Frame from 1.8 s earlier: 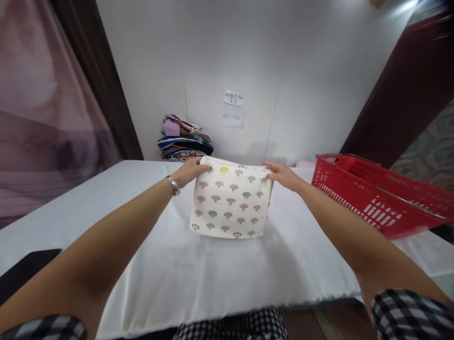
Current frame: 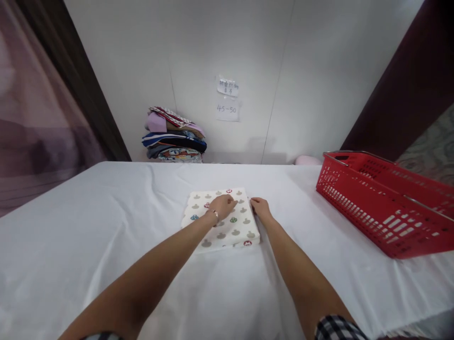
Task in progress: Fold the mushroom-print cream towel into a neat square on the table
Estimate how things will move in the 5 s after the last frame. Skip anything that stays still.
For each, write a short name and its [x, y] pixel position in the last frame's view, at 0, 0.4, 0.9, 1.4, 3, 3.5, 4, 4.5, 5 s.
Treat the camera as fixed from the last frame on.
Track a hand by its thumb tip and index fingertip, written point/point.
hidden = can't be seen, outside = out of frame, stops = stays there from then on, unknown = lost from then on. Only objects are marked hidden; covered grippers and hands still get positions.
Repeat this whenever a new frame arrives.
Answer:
cream mushroom-print towel: [221, 218] [219, 217] [219, 217] [222, 218] [223, 219] [233, 240] [243, 245] [245, 246] [242, 248]
left hand: [234, 204]/[231, 205] [247, 196]/[240, 195] [246, 196]/[246, 200] [236, 194]/[236, 190] [202, 203]/[190, 198] [214, 255]/[213, 250] [205, 241]/[199, 239] [206, 246]/[201, 236] [206, 251]/[205, 240]
right hand: [252, 199]/[250, 198] [247, 197]/[245, 197] [247, 193]/[245, 194] [246, 196]/[245, 190] [244, 205]/[248, 196] [270, 216]/[268, 202] [232, 257]/[232, 239] [241, 208]/[242, 200] [227, 202]/[230, 203]

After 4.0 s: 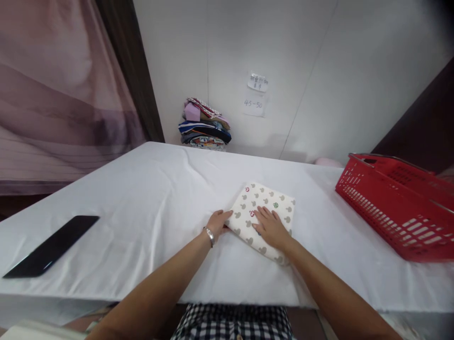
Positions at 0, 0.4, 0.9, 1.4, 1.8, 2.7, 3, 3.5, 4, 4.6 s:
cream mushroom-print towel: [262, 219] [264, 222] [260, 223] [260, 223] [261, 220] [258, 219] [262, 221] [261, 222] [264, 220] [257, 206]
left hand: [233, 209]/[226, 210] [233, 214]/[227, 208] [232, 218]/[230, 211] [232, 218]/[232, 213] [231, 218]/[233, 215] [231, 218]/[234, 215] [231, 217]/[234, 215] [232, 217]/[235, 213] [230, 216]/[233, 214] [230, 213]/[228, 210]
right hand: [254, 226]/[253, 214] [262, 192]/[263, 186] [249, 185]/[251, 187] stops

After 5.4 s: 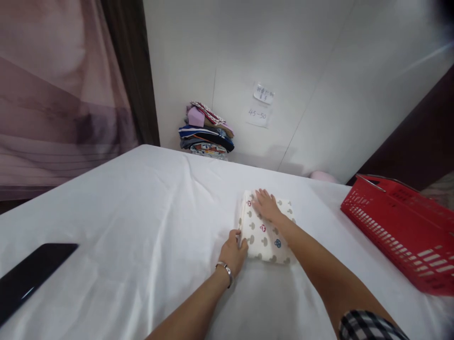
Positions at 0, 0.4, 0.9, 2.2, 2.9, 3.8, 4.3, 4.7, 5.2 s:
cream mushroom-print towel: [269, 226] [267, 225] [269, 226] [288, 231] [284, 231] [287, 233] [287, 231] stops
left hand: [243, 240]/[241, 234] [243, 240]/[241, 236] [244, 238]/[241, 235] [249, 223]/[250, 216] [243, 221]/[243, 216] [243, 220]/[244, 219] [243, 220]/[244, 218] [244, 218]/[245, 218] [244, 218]/[244, 211]
right hand: [254, 201]/[256, 193] [248, 196]/[248, 191] [293, 213]/[296, 207] [295, 274]/[289, 255] [297, 274]/[287, 257] [255, 225]/[254, 222] [250, 228]/[250, 222] [253, 222]/[251, 219] [249, 226]/[248, 221]

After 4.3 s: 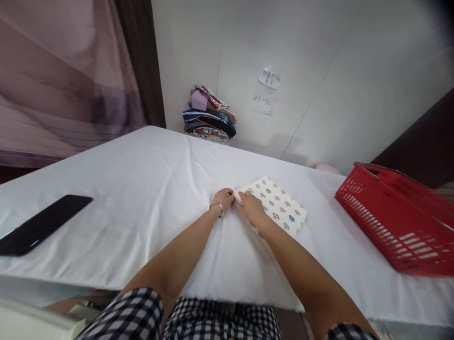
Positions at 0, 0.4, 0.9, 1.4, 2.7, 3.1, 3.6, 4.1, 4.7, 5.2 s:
cream mushroom-print towel: [272, 208] [271, 207] [271, 206] [267, 209] [263, 206] [262, 207] [263, 207] [266, 207] [283, 213] [255, 196]
left hand: [233, 196]/[235, 195] [234, 194]/[235, 195] [233, 194]/[235, 189] [233, 192]/[234, 192] [263, 193]/[255, 182] [258, 190]/[250, 180] [249, 184]/[242, 178] [247, 183]/[239, 179] [250, 189]/[252, 185] [224, 206]/[235, 198]
right hand: [237, 202]/[239, 197] [241, 198]/[240, 196] [237, 200]/[237, 197] [286, 254]/[283, 240] [271, 205]/[276, 197] [274, 195]/[278, 187] [279, 194]/[283, 188] [287, 192]/[284, 194] [316, 190]/[311, 181] [292, 214]/[287, 204]

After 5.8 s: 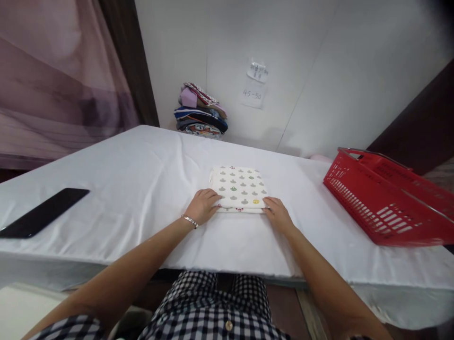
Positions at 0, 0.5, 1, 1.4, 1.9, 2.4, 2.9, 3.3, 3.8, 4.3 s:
left hand: [219, 206]/[224, 199] [217, 205]/[224, 203] [216, 205]/[221, 204] [214, 208]/[222, 202] [211, 184]/[211, 183] [211, 184]/[213, 185] [214, 180]/[216, 186] stops
right hand: [266, 208]/[261, 200] [270, 210]/[264, 202] [270, 212]/[264, 205] [265, 209]/[259, 200] [222, 193]/[225, 185] [213, 182]/[219, 180] [219, 182]/[218, 182] [219, 177]/[219, 184] [217, 180]/[217, 180] [217, 179]/[216, 181]

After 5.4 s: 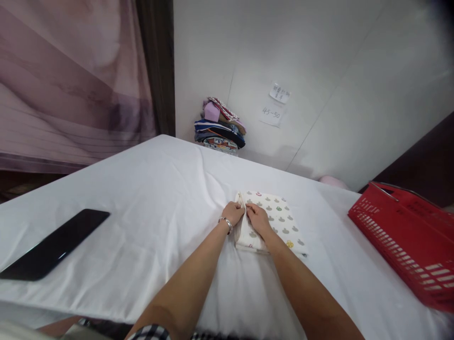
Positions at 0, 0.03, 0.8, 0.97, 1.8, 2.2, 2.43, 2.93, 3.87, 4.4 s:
left hand: [243, 209]/[241, 215] [243, 209]/[240, 214] [243, 205]/[241, 213] [242, 207]/[240, 212] [242, 210]/[240, 212] [242, 210]/[240, 213] [243, 210]/[240, 213] [240, 208]/[238, 213] [240, 207]/[236, 212] [251, 218]/[246, 224]
right hand: [248, 208]/[244, 205] [248, 208]/[245, 205] [244, 213]/[242, 212] [249, 207]/[245, 207] [244, 196]/[243, 197] [245, 198]/[241, 195] [246, 197]/[243, 195] [241, 193]/[240, 190] unknown

